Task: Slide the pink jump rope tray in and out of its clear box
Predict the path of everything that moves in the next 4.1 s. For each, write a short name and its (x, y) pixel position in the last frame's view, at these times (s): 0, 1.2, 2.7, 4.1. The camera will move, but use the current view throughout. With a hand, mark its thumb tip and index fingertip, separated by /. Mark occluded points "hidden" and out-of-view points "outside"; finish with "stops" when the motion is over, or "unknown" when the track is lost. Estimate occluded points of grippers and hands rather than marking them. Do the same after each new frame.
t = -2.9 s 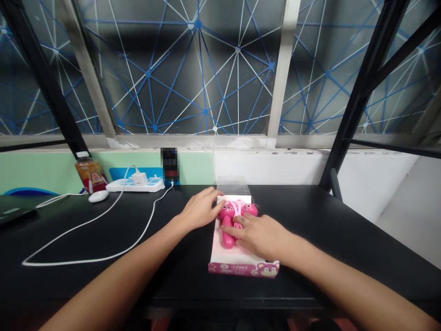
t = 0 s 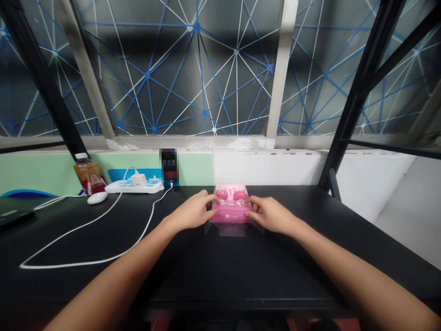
pink jump rope tray: (232, 206) (233, 206) (231, 211) (239, 235)
clear plastic box: (232, 201) (233, 201) (232, 197) (232, 189)
left hand: (217, 212)/(221, 206) (222, 214)/(227, 205) (224, 206)/(225, 202) (230, 219)/(224, 212)
right hand: (248, 213)/(245, 207) (247, 215)/(240, 204) (242, 249)/(243, 258) (246, 220)/(246, 210)

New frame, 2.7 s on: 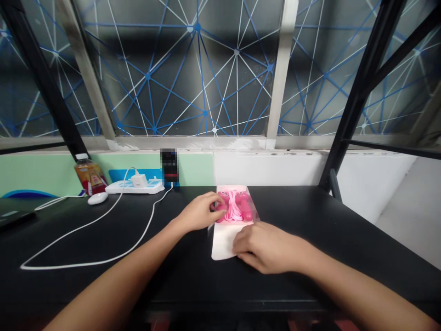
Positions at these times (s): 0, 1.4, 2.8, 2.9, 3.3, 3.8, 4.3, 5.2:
pink jump rope tray: (233, 217) (242, 241) (239, 235) (237, 234) (237, 231) (236, 233) (233, 211) (234, 211)
clear plastic box: (234, 202) (234, 193) (230, 190) (230, 190) (231, 196) (233, 199) (233, 203) (233, 205)
left hand: (225, 211)/(226, 207) (232, 225)/(226, 217) (218, 201)/(222, 191) (217, 202)/(220, 195) (214, 204)/(220, 203) (215, 209)/(225, 205) (218, 212)/(225, 212) (216, 219)/(223, 212)
right hand: (245, 258)/(246, 267) (248, 226)/(248, 214) (236, 245)/(221, 237) (235, 245)/(221, 237) (234, 241)/(222, 232) (237, 308)/(221, 273) (245, 249)/(229, 234) (255, 223)/(245, 209)

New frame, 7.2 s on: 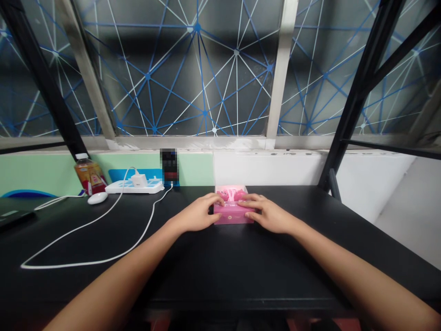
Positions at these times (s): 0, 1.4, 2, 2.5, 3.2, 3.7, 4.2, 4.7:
pink jump rope tray: (232, 207) (232, 210) (234, 201) (230, 218) (240, 239) (239, 239) (237, 239) (236, 237)
clear plastic box: (232, 201) (232, 199) (231, 195) (229, 195) (233, 192) stops
left hand: (218, 215)/(226, 208) (225, 212)/(227, 209) (223, 202)/(226, 200) (221, 198)/(222, 197) (229, 212)/(224, 208) (228, 223)/(220, 216) (226, 221)/(221, 214) (226, 219)/(224, 210)
right hand: (247, 214)/(237, 204) (242, 246)/(231, 224) (241, 236)/(225, 223) (241, 262)/(244, 271) (245, 218)/(245, 206) (243, 222)/(245, 213) (244, 215)/(243, 212) (242, 216)/(243, 209)

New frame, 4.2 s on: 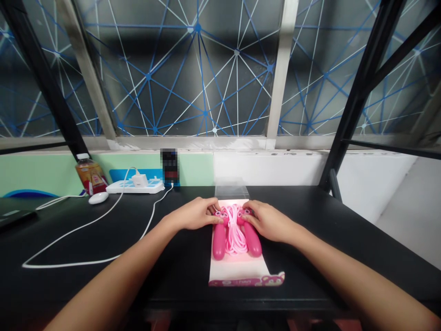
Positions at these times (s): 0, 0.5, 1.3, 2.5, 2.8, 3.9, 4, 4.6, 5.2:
pink jump rope tray: (236, 240) (236, 238) (240, 240) (238, 228) (237, 222) (233, 208) stops
clear plastic box: (231, 191) (231, 191) (233, 190) (234, 195) (235, 199) (233, 203) stops
left hand: (225, 222)/(220, 215) (225, 220)/(224, 211) (224, 202)/(224, 198) (223, 208)/(229, 201) (222, 206)/(230, 202) (219, 216)/(225, 207) (218, 215)/(224, 208) (221, 216)/(228, 207) (224, 219)/(231, 208)
right hand: (244, 216)/(242, 213) (242, 217)/(243, 210) (235, 257)/(223, 241) (233, 270)/(226, 249) (234, 281)/(223, 257) (250, 216)/(245, 205) (251, 215)/(245, 206) (251, 216)/(245, 217) (250, 216)/(245, 212)

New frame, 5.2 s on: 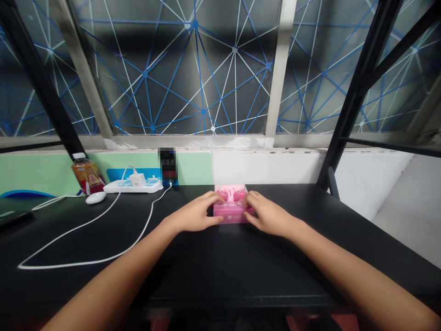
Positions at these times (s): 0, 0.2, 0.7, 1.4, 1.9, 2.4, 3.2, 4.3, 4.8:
pink jump rope tray: (231, 206) (230, 205) (230, 206) (230, 210) (232, 226) (241, 239) (235, 236) (233, 236) (231, 226)
clear plastic box: (231, 200) (230, 200) (230, 201) (229, 199) (230, 192) (231, 189) (231, 189) (227, 191) (229, 191)
left hand: (221, 217)/(228, 205) (220, 213)/(228, 205) (213, 215)/(226, 205) (221, 211)/(225, 206) (221, 197)/(220, 196) (221, 197)/(221, 195) (223, 215)/(218, 212) (210, 201)/(215, 199) (213, 203)/(219, 201)
right hand: (247, 214)/(243, 209) (245, 212)/(237, 200) (251, 215)/(236, 202) (244, 243)/(232, 209) (243, 278)/(232, 280) (249, 219)/(245, 218) (243, 212)/(243, 212) (230, 244)/(217, 233) (228, 278)/(217, 254)

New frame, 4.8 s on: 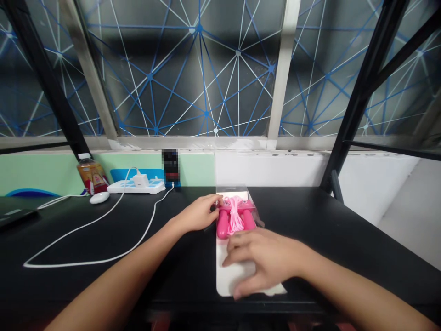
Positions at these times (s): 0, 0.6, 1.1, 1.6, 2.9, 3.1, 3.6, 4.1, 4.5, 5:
pink jump rope tray: (238, 234) (235, 214) (235, 209) (233, 209) (232, 209) (233, 209) (233, 211) (234, 211) (236, 213) (236, 218)
clear plastic box: (234, 198) (235, 201) (235, 203) (233, 204) (232, 204) (233, 204) (233, 207) (234, 205) stops
left hand: (219, 209)/(224, 208) (219, 212)/(224, 213) (227, 225)/(229, 208) (218, 217)/(223, 211) (221, 218)/(223, 212) (221, 218)/(222, 212) (224, 220)/(229, 211) (216, 219)/(228, 212) (221, 218)/(230, 214) (228, 214)/(231, 209)
right hand: (236, 290)/(224, 264) (241, 259)/(226, 240) (250, 219)/(246, 201) (254, 219)/(248, 210) (249, 236)/(243, 221) (249, 241)/(242, 219) (250, 220)/(240, 207) (255, 221)/(240, 206) (250, 217)/(241, 211) (244, 254)/(236, 260)

